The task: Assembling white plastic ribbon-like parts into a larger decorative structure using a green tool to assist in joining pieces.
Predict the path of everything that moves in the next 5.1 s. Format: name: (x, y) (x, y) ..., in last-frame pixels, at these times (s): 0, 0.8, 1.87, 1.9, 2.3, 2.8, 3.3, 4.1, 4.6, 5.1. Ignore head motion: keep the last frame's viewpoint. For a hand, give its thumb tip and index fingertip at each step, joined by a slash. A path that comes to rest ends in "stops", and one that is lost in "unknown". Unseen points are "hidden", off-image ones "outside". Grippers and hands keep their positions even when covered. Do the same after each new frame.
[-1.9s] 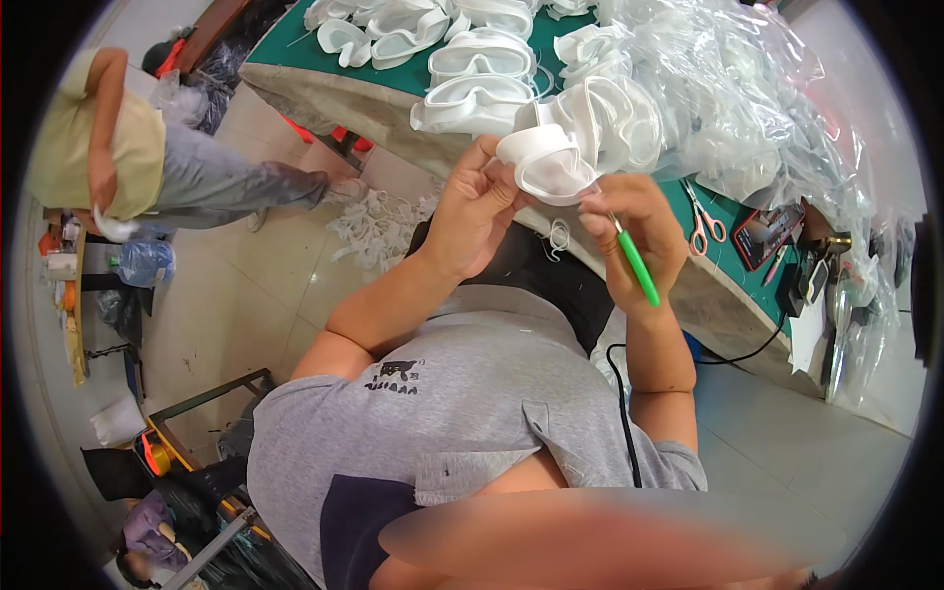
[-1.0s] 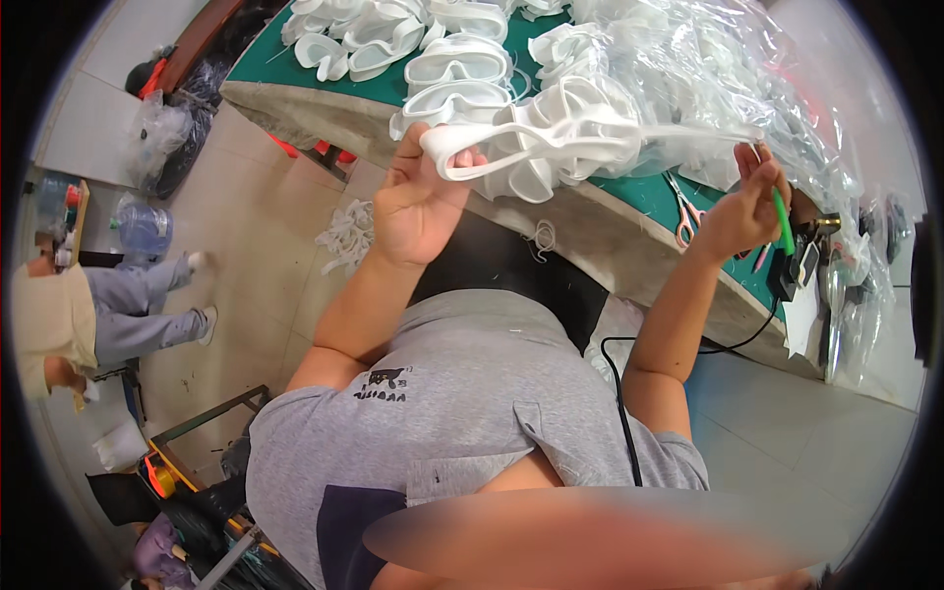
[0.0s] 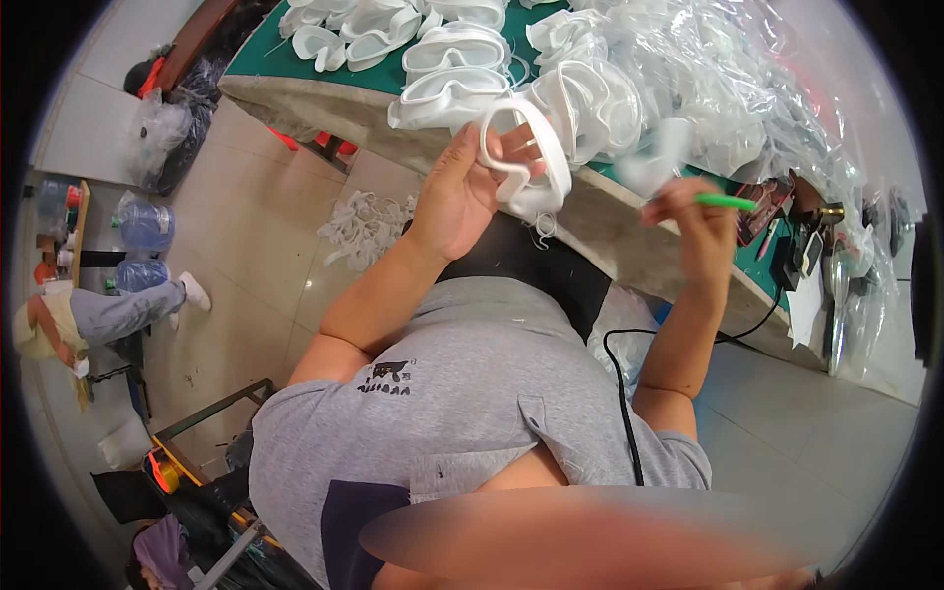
green-handled pick tool: (721, 201) (636, 236) (732, 357) (727, 347) (564, 198) (610, 205) (601, 173) (600, 196) (678, 187) (585, 200)
white plastic goggle frame: (525, 156) (570, 175) (592, 168) (590, 169) (492, 164) (511, 184) (511, 184) (511, 184) (511, 184) hidden
white plastic goggle frame: (447, 100) (447, 100) (447, 100) (447, 100) (447, 100) (443, 104) (488, 130) (483, 134) (475, 132) (487, 139)
left hand: (465, 125)/(498, 146) (513, 175)/(541, 122) (501, 159)/(498, 135) (497, 162)/(497, 139) (459, 125)/(475, 123) (399, 103)/(403, 94) (487, 158)/(491, 125) (480, 158)/(489, 132) (453, 138)/(466, 113) (474, 147)/(484, 124)
right hand: (680, 191)/(671, 187) (597, 232)/(608, 207) (714, 323)/(701, 321) (701, 307)/(689, 305) (553, 178)/(556, 161) (565, 175)/(561, 148) (538, 159)/(537, 147) (531, 179)/(535, 169) (642, 165)/(635, 153) (520, 174)/(524, 162)

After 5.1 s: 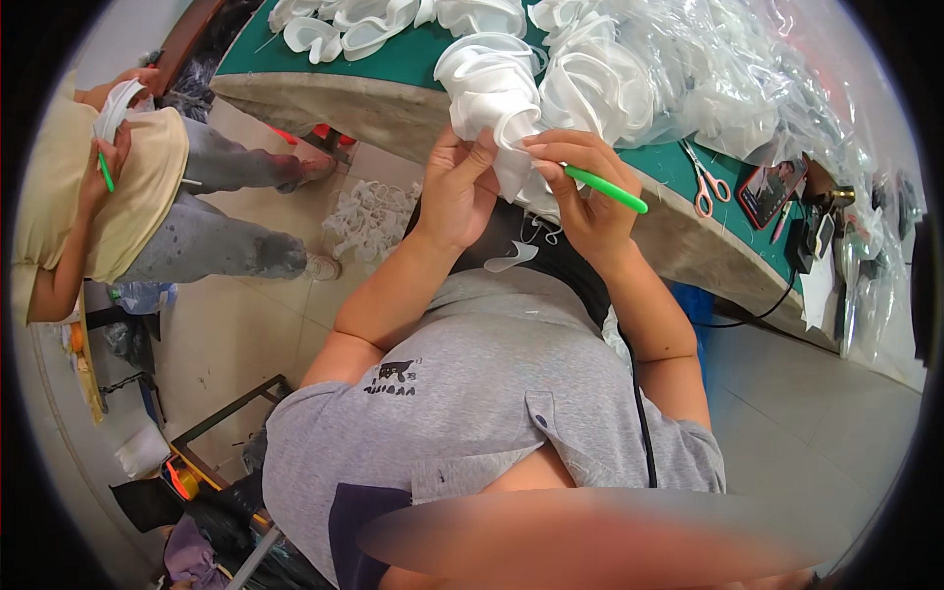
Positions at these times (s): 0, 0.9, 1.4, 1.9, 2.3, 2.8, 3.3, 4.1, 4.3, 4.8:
green-handled pick tool: (603, 187) (763, 135) (807, 215) (620, 193) (568, 206) (616, 207) (602, 200) (613, 190) (659, 215) (673, 188)
white plastic goggle frame: (499, 125) (499, 116) (517, 154) (519, 179) (496, 171) (495, 161) (501, 147) (517, 154) (463, 168) (486, 172)
left hand: (485, 134)/(494, 110) (419, 109)/(456, 93) (474, 108)/(501, 107) (489, 121)/(537, 133) (463, 112)/(510, 124) (521, 201)/(534, 205) (507, 157)/(502, 121) (515, 176)/(509, 131) (432, 151)/(453, 100) (450, 141)/(490, 109)
right hand: (535, 161)/(539, 149) (733, 90)/(721, 77) (789, 156)/(781, 143) (591, 157)/(588, 138) (549, 176)/(547, 161) (572, 191)/(571, 167) (563, 167)/(560, 146) (572, 153)/(575, 158) (660, 188)/(604, 188) (629, 145)/(609, 123)

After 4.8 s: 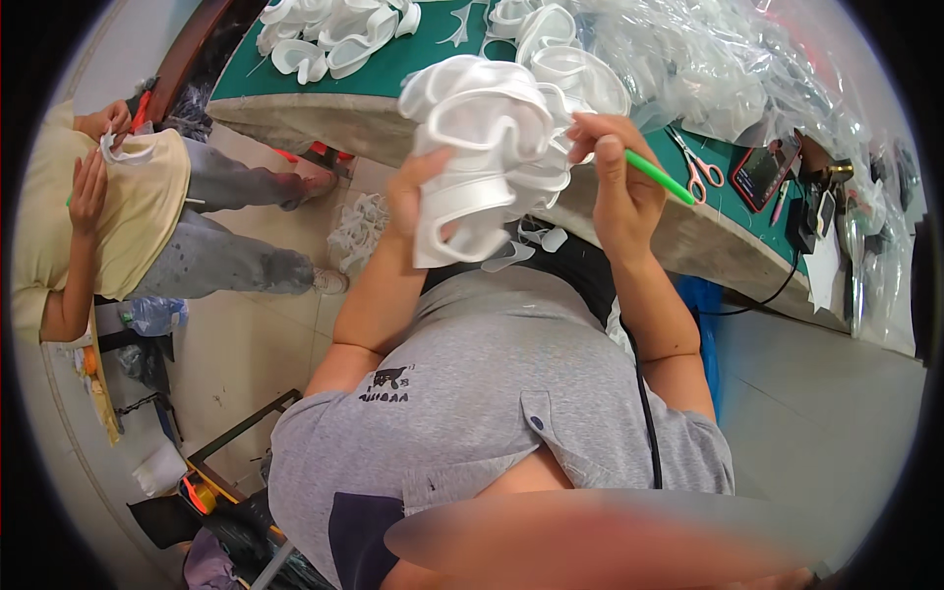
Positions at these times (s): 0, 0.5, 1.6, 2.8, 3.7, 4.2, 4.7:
green-handled pick tool: (655, 176) (614, 220) (762, 141) (598, 237) (568, 243) (644, 217) (610, 252)
white plastic goggle frame: (472, 177) (505, 166) (509, 173) (466, 200) (506, 177) (514, 162) (527, 160)
left hand: (431, 150)/(471, 115) (484, 176)/(500, 149) (431, 116)/(500, 145) (522, 241)/(529, 205) (499, 177)/(506, 145) (506, 194)/(506, 147) (514, 193)/(515, 156)
right hand: (605, 137)/(584, 117) (532, 194)/(536, 178) (735, 105)/(718, 93) (551, 214)/(548, 179) (541, 202)/(547, 170) (562, 193)/(556, 184) (569, 184)/(568, 177)

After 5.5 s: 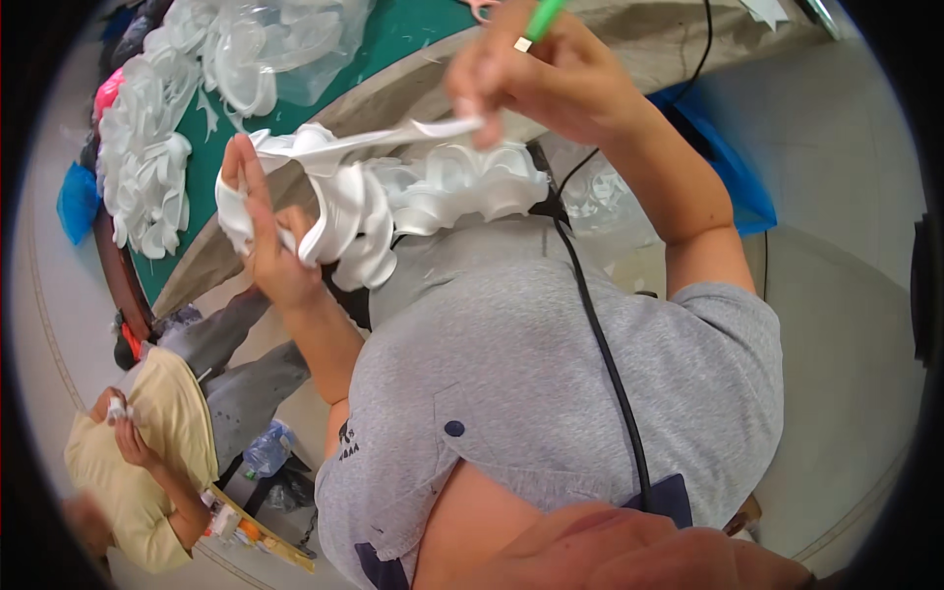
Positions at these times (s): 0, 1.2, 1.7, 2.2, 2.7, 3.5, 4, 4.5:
green-handled pick tool: (543, 18) (453, 23) (403, 147) (414, 150) (472, 219) (603, 3) (588, 192) (577, 187)
white plastic goggle frame: (288, 192) (284, 205) (296, 205) (309, 204) (288, 215) (320, 201) (312, 204) (304, 180)
left hand: (238, 210)/(236, 151) (337, 198)/(250, 146) (353, 200)/(248, 152) (350, 198)/(263, 145) (307, 195)/(234, 168) (333, 208)/(330, 210) (324, 213)/(312, 213) (333, 170)/(302, 163)
right hand: (523, 40)/(485, 55) (404, 77)/(404, 89) (342, 155)/(341, 141) (355, 139)/(344, 135) (411, 214)/(390, 221) (423, 27)/(407, 30) (585, 190)/(587, 180) (579, 180)/(577, 175)

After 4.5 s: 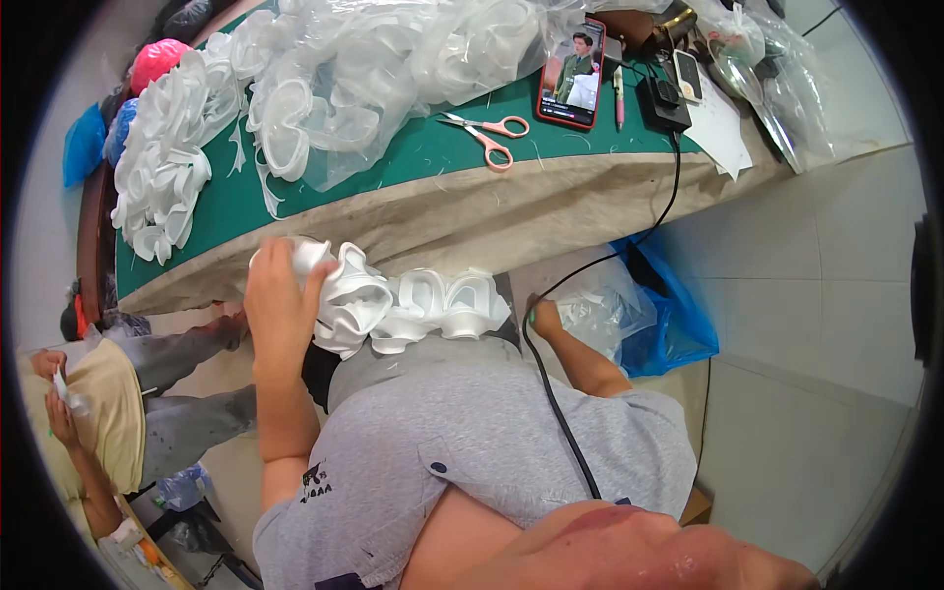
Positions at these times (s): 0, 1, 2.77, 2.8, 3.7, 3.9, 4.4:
green-handled pick tool: (531, 316) (686, 311) (636, 167) (637, 169) (610, 175) stops
white plastic goggle frame: (305, 263) hidden (321, 298) stops
left hand: (331, 263)/(307, 247) (511, 77)/(538, 43) (272, 299)/(290, 280) (273, 299)/(290, 280) (272, 309)/(283, 270) stops
right hand: (533, 309)/(533, 304) (686, 289)/(685, 296) (619, 127)/(631, 128) (617, 130)/(629, 131) (596, 146)/(601, 140) (603, 152)/(596, 142) (596, 155)/(597, 142)

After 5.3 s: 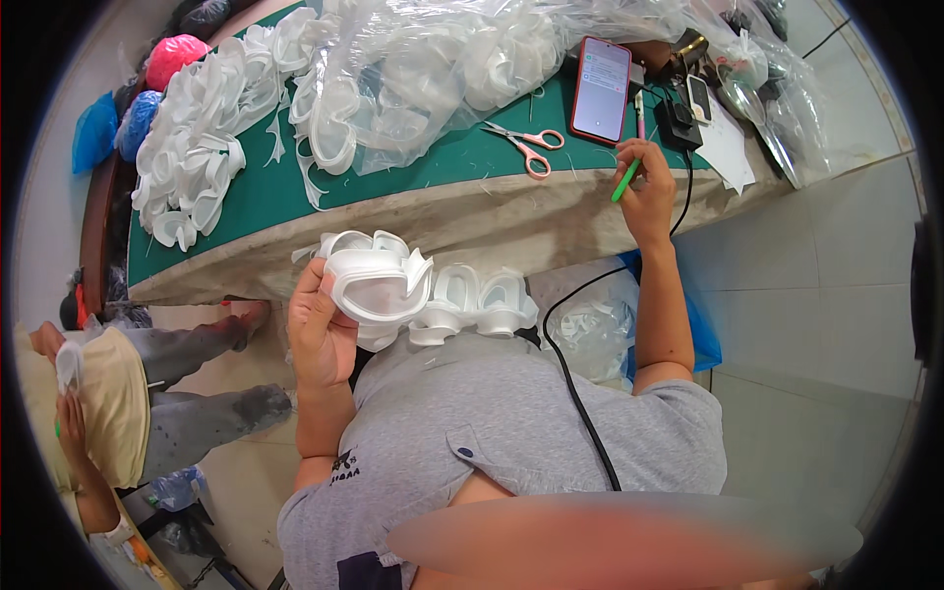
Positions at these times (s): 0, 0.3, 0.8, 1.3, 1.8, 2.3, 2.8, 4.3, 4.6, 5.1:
green-handled pick tool: (625, 178) (627, 179) (620, 173) (636, 183) (626, 188) (624, 184) (624, 185) (644, 121) (654, 127) (656, 129)
white plastic goggle frame: (376, 282) (376, 282) (378, 283) (377, 282) (379, 285) (379, 285) (381, 285) (386, 285) (387, 285) (394, 287)
left hand: (321, 285)/(338, 259) (320, 283)/(337, 260) (324, 280)/(336, 265) (324, 279)/(338, 265) (322, 286)/(341, 262) (324, 286)/(341, 264) (324, 286)/(342, 263) (331, 281)/(345, 264) (337, 279)/(347, 266) (343, 281)/(358, 268)
right hand: (621, 168)/(626, 159) (622, 161)/(628, 158) (613, 152)/(622, 150) (610, 155)/(624, 163) (601, 153)/(624, 168) (606, 154)/(617, 162) (608, 156)/(613, 156) (632, 85)/(641, 93) (651, 90)/(644, 88) (658, 93)/(643, 84)

